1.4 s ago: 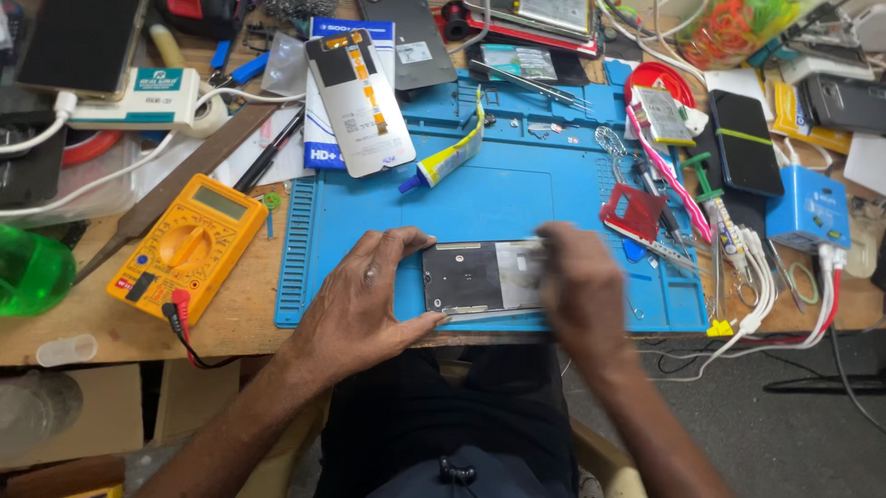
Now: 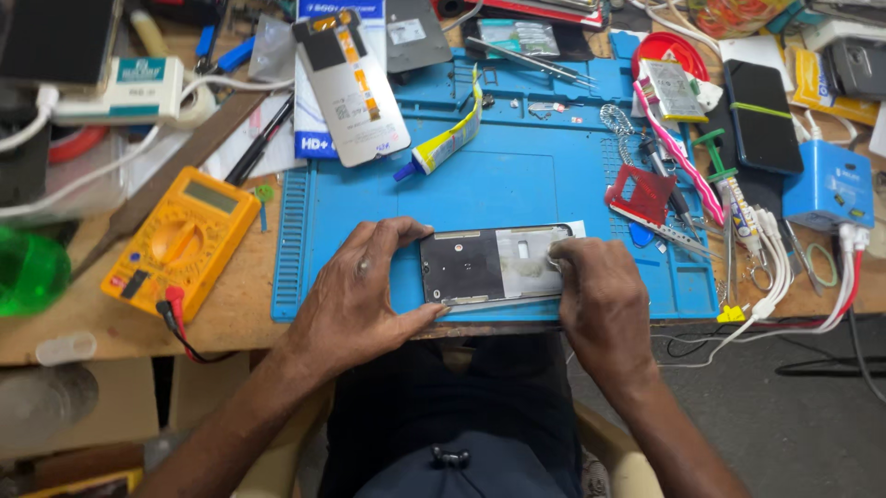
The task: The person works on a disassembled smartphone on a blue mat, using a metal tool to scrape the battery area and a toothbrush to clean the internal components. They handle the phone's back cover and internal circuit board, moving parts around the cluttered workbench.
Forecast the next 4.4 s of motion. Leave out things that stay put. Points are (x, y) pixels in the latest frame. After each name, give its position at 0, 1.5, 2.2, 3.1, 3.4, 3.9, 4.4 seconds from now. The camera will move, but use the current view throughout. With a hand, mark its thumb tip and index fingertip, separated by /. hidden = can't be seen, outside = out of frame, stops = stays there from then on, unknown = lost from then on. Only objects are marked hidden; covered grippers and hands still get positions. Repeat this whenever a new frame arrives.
crumpled white tissue: (556, 260) (569, 256) (633, 260) (676, 215) stops
flat steel tweezers: (662, 231) (662, 231) (662, 231) (662, 231) (662, 231) (647, 229) (664, 321)
left hand: (440, 309)/(419, 230) (438, 312)/(421, 230) (438, 308)/(419, 228) (431, 316)/(414, 230) (419, 332)/(406, 223) (407, 304)/(390, 219) (565, 386)/(571, 330)
right hand: (548, 259)/(536, 244) (570, 262)/(570, 255) (651, 281)/(650, 265) (641, 330)/(645, 307) (646, 317)/(638, 288) (678, 265)/(683, 245) (608, 366)/(616, 333)

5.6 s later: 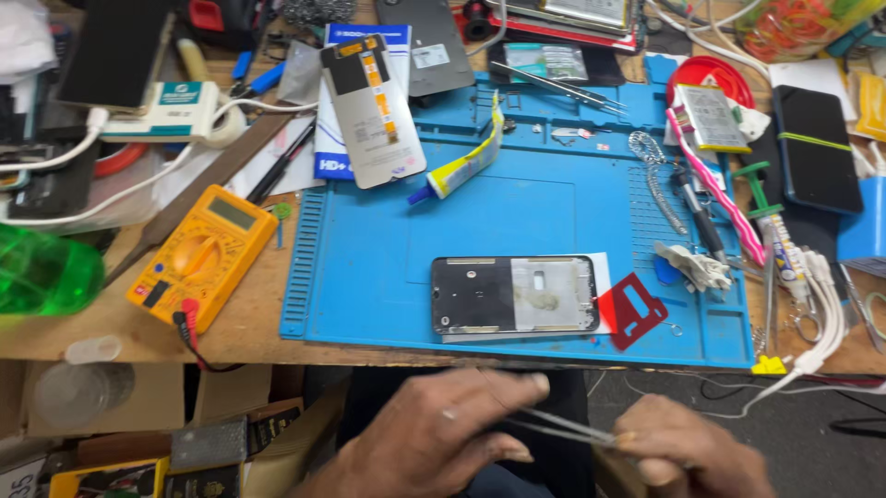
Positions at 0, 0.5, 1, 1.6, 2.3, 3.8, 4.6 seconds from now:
flat steel tweezers: (574, 427) (671, 355) (671, 346) (645, 336) (643, 336) stops
red plastic cutout film: (631, 310) (629, 297) (654, 261) stops
left hand: (510, 457)/(521, 396) (453, 363)/(453, 270) (513, 368)/(550, 289) (520, 352)/(540, 296) stops
right hand: (657, 467)/(638, 434) (621, 340)/(642, 317) (637, 327)/(644, 294) (603, 313)/(614, 288) (603, 310)/(610, 284) (600, 305)/(604, 283) (599, 305)/(602, 283)

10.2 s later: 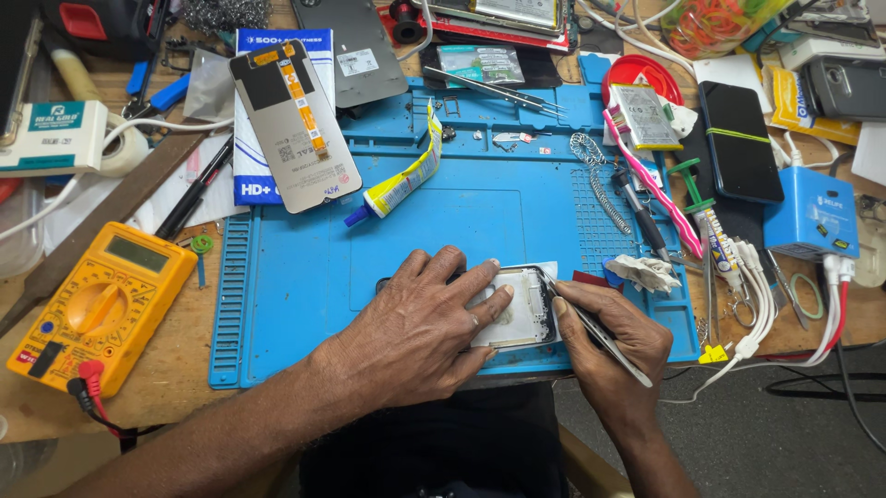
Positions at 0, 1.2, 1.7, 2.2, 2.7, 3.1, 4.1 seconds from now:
flat steel tweezers: (599, 333) (670, 449) (590, 330) (576, 336) (582, 330) (611, 318) (597, 326)
left hand: (482, 358)/(497, 299) (472, 433)/(433, 436) (485, 367)/(500, 287) (485, 355)/(492, 293) (489, 351)/(493, 290) (494, 346)/(493, 287) (486, 353)/(502, 289)
right hand: (558, 305)/(559, 283) (609, 433)/(611, 416) (549, 305)/(552, 280) (540, 306)/(545, 283) (545, 303)/(548, 278) (568, 292)/(572, 271) (558, 293)/(561, 275)

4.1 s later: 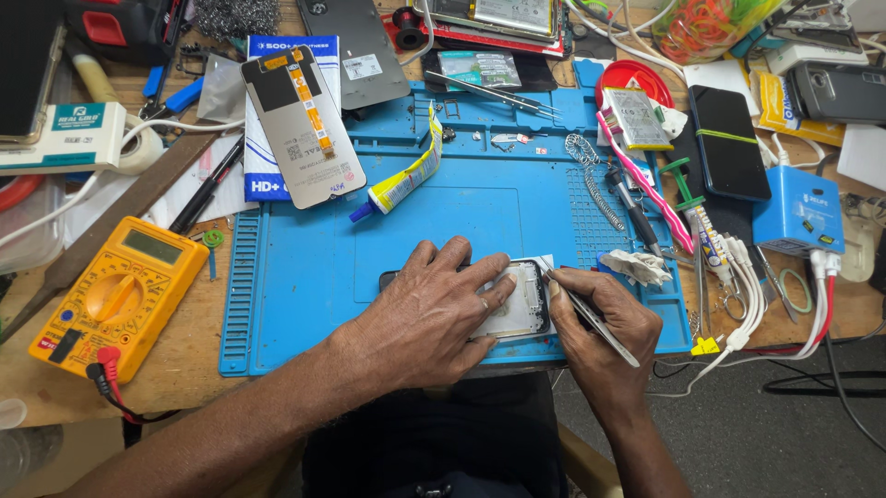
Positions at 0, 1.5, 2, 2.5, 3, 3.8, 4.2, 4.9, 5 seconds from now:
flat steel tweezers: (592, 320) (606, 314) (601, 309) (600, 312) (598, 301) (562, 271) (578, 261) (514, 262) (538, 258)
left hand: (486, 347)/(500, 285) (487, 345)/(499, 286) (487, 346)/(501, 287) (488, 344)/(502, 285) (455, 357)/(456, 285) (453, 353)/(453, 288) (456, 353)/(455, 288) (417, 354)/(392, 257) (420, 351)/(391, 253)
right hand: (555, 289)/(557, 271) (561, 284)/(564, 268) (555, 282)/(558, 264) (557, 281)/(557, 265) (552, 277)/(554, 260) (519, 264)/(521, 245) (522, 255)/(522, 238) (465, 262)/(466, 247) (480, 253)/(480, 240)

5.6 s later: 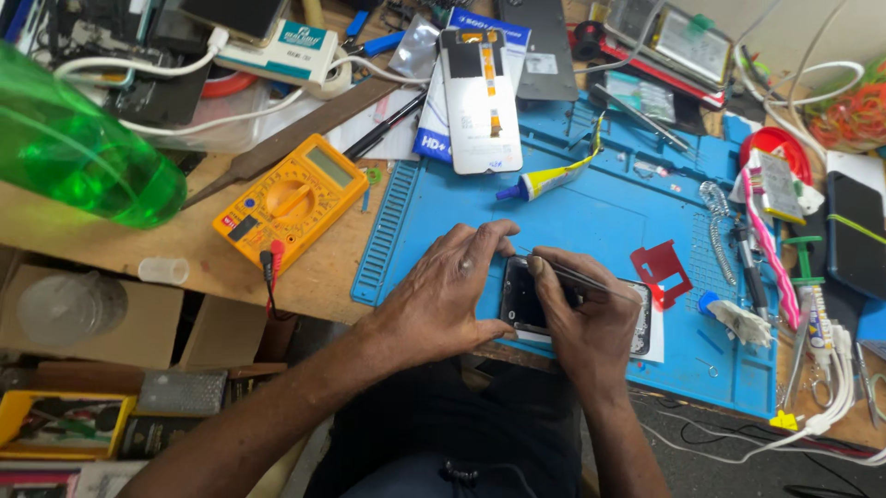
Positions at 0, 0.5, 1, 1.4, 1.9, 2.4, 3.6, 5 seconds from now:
flat steel tweezers: (570, 275) (583, 278) (586, 281) (588, 286) (578, 282) (599, 301) hidden hidden
pink and white toothbrush: (773, 249) (773, 249) (773, 249) (773, 249) (773, 249) (773, 249) hidden (115, 57)
black and silver smartphone chassis: (576, 306) (576, 305) (577, 305) (578, 306) (578, 307) (585, 301) (599, 322) hidden
left hand: (509, 337)/(515, 228) (507, 337)/(505, 221) (509, 336)/(506, 224) (509, 339)/(508, 231) (509, 339)/(506, 233) (516, 337)/(515, 232) (335, 294)/(270, 264) (126, 49)/outside
right hand: (536, 266)/(541, 251) (532, 271)/(531, 258) (534, 273)/(533, 258) (531, 277)/(530, 266) (534, 274)/(533, 261) (545, 294)/(544, 278) (622, 139)/(645, 95) (168, 106)/(121, 51)

